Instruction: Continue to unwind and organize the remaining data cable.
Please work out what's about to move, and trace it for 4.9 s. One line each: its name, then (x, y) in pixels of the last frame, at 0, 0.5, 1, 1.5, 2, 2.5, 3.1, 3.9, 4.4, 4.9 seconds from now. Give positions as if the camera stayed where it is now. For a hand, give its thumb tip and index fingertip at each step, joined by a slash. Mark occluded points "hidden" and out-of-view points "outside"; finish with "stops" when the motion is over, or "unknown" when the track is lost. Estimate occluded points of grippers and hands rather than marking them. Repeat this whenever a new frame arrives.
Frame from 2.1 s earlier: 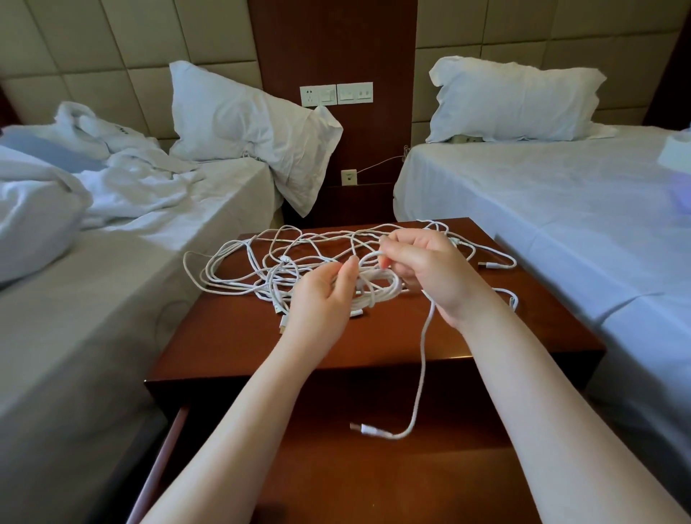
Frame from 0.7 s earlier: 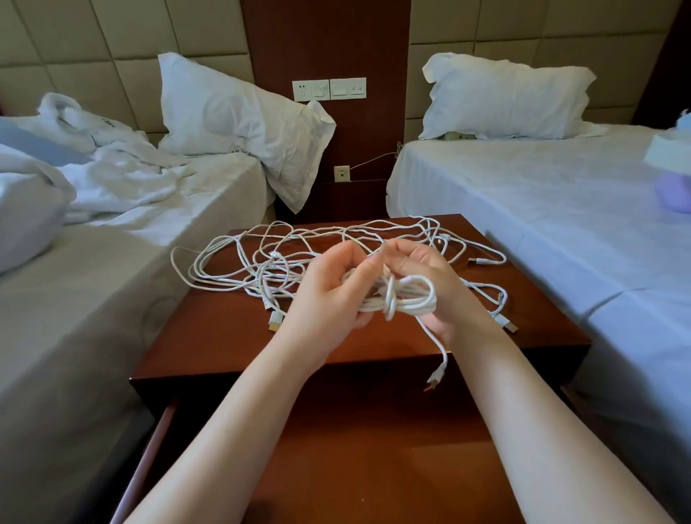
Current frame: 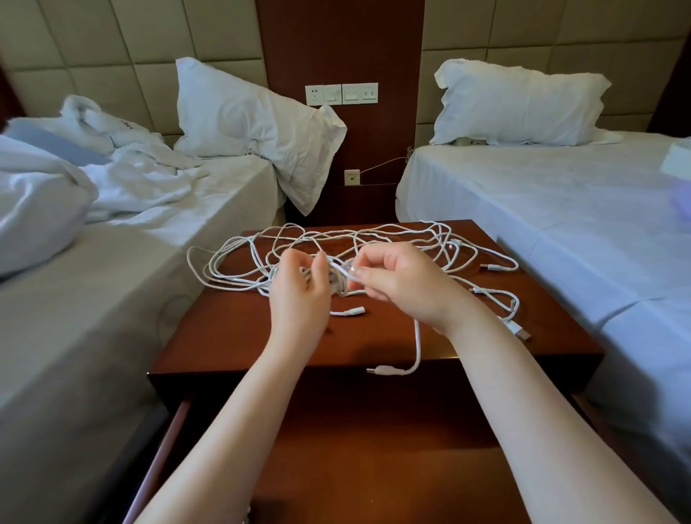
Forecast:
white data cable: (337, 277) (332, 246) (399, 313) (355, 289) (324, 251) (371, 303) (355, 305) (359, 312) (350, 307) (337, 300)
left hand: (320, 250)/(315, 266) (303, 213)/(302, 244) (397, 272)/(384, 293) (345, 259)/(341, 282) (294, 221)/(294, 250) (369, 260)/(350, 282) (352, 273)/(337, 299) (358, 287)/(342, 309) (344, 275)/(331, 306) (329, 266)/(325, 301)
right hand: (353, 266)/(351, 290) (335, 280)/(358, 310) (393, 248)/(409, 276) (374, 251)/(377, 282) (322, 295)/(329, 313) (369, 259)/(380, 283) (365, 299)/(357, 296) (360, 304)/(359, 296) (356, 298)/(350, 290) (340, 291)/(339, 279)

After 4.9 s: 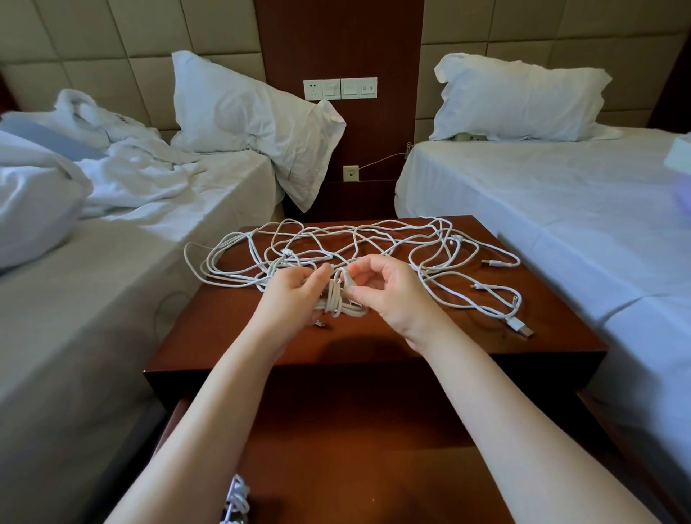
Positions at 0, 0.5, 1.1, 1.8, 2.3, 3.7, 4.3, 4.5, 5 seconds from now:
white data cable: (337, 296) (348, 296) (355, 306) (339, 297) (339, 298) (327, 286) (329, 291) stops
left hand: (329, 261)/(325, 297) (341, 263)/(340, 297) (363, 310)/(359, 306) (346, 294)/(342, 293) (345, 295)/(347, 293) (330, 263)/(336, 279) (334, 270)/(338, 291) stops
right hand: (340, 287)/(339, 274) (359, 296)/(353, 283) (363, 303)/(360, 292) (351, 294)/(348, 283) (348, 297)/(344, 284) (336, 286)/(343, 283) (334, 297)/(348, 295) (337, 302)/(349, 300) (343, 300)/(353, 296)

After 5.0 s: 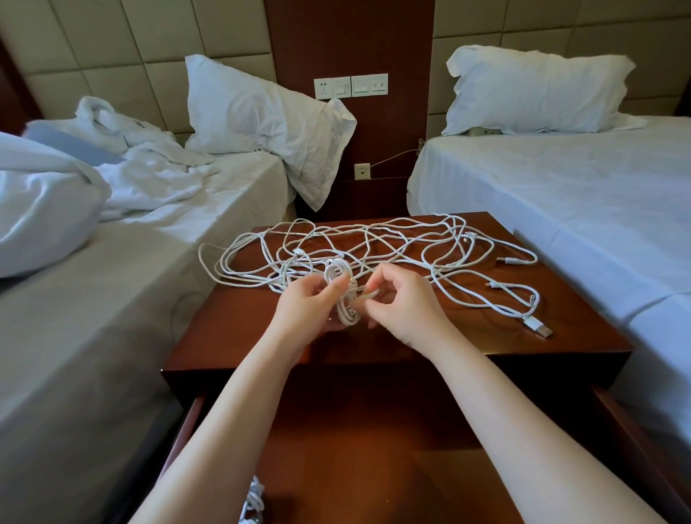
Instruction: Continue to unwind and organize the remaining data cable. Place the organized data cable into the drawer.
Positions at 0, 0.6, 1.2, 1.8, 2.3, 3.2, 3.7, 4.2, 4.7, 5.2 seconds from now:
white data cable: (344, 293) (343, 283) (336, 285) (340, 266) (342, 268) (247, 402) (230, 442) (229, 451) stops
left hand: (348, 272)/(348, 292) (342, 266)/(350, 286) (334, 260)/(346, 279) (333, 246)/(353, 263) (339, 249)/(350, 263) (248, 355)/(231, 387) (228, 378)/(207, 375) (232, 354)/(229, 368) (378, 283)/(381, 285) (453, 291)/(452, 281)
right hand: (355, 300)/(365, 295) (352, 293)/(364, 294) (349, 292)/(340, 286) (352, 274)/(359, 274) (358, 281)/(352, 280) (250, 413)/(256, 394) (230, 434)/(247, 430) (266, 385)/(260, 375) (438, 288)/(432, 276) (482, 306)/(475, 296)

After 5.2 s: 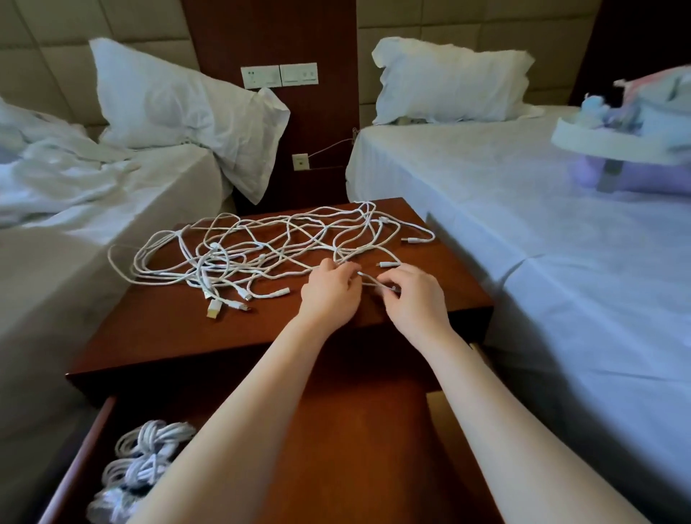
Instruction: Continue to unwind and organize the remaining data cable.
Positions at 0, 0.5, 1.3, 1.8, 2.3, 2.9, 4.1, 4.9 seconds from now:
white data cable: (369, 280) (336, 295) (382, 286) (327, 276) (336, 288) (330, 286) (285, 213) (292, 246)
left hand: (357, 271)/(360, 263) (325, 283)/(318, 274) (374, 282)/(370, 274) (299, 268)/(303, 258) (319, 289)/(317, 290) (312, 295)/(299, 299) (246, 233)/(243, 233) (291, 262)/(279, 289)
right hand: (382, 282)/(377, 274) (377, 269)/(380, 261) (399, 240)/(388, 256) (359, 251)/(352, 281) (349, 276)/(353, 267) (351, 253)/(350, 262) (290, 250)/(283, 268) (305, 239)/(294, 222)

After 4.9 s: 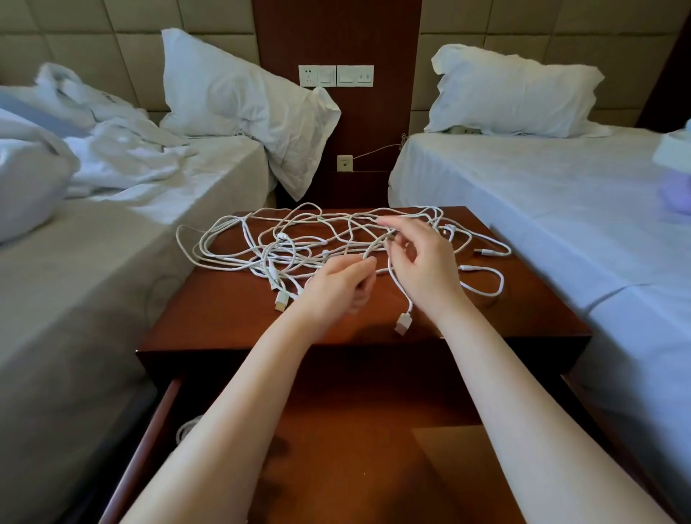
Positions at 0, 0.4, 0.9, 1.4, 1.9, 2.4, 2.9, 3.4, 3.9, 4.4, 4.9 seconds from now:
white data cable: (378, 244) (363, 258) (327, 255) (359, 249) (385, 283) (308, 267) (351, 258) (383, 285) (326, 249) (311, 255) (345, 258)
left hand: (373, 261)/(364, 289) (378, 244)/(362, 273) (261, 207)/(282, 229) (353, 239)/(359, 293) (407, 271)/(429, 293) (274, 213)/(308, 231) (323, 248)/(334, 274) (401, 290)/(390, 321) (325, 202)/(341, 227) (273, 206)/(307, 227) (324, 256)/(328, 288)
right hand: (387, 238)/(377, 220) (366, 266)/(355, 280) (369, 248)/(380, 266) (407, 212)/(388, 202) (355, 264)/(361, 245) (343, 271)/(356, 289) (385, 227)/(386, 242) (381, 222)/(377, 235) (336, 273)/(343, 295) (364, 248)/(374, 266) (404, 225)/(400, 224)

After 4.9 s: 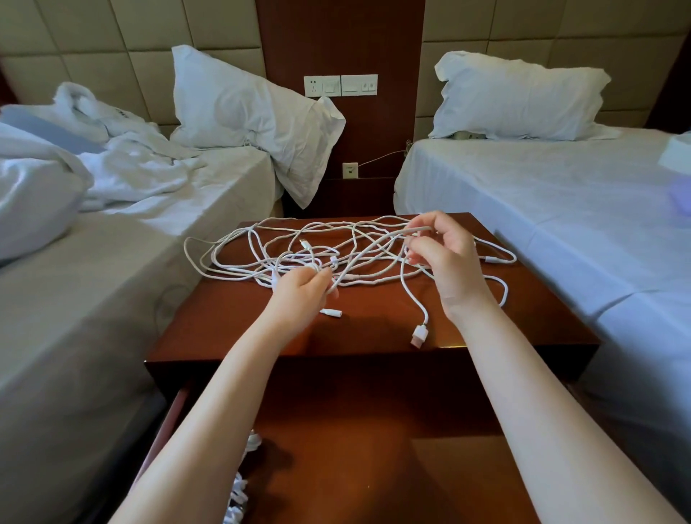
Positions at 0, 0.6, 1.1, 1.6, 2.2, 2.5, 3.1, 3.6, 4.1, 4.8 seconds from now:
white data cable: (348, 268) (376, 298) (276, 255) (346, 277) (344, 296) (345, 301) (346, 290) (339, 304) (336, 307) (348, 257)
left hand: (327, 266)/(331, 298) (395, 277)/(391, 319) (262, 219)/(291, 235) (349, 259)/(351, 301) (358, 305)/(350, 318) (359, 307)/(359, 326) (345, 281)/(343, 301) (335, 274)/(333, 291) (325, 262)/(327, 273) (327, 234)/(334, 263)
right hand: (405, 234)/(401, 234) (379, 243)/(382, 256) (331, 292)/(345, 304) (363, 245)/(365, 254) (344, 268)/(335, 273) (346, 274)/(344, 283) (349, 258)/(353, 275) (350, 268)/(350, 287) (337, 274)/(350, 292) (363, 235)/(366, 267)

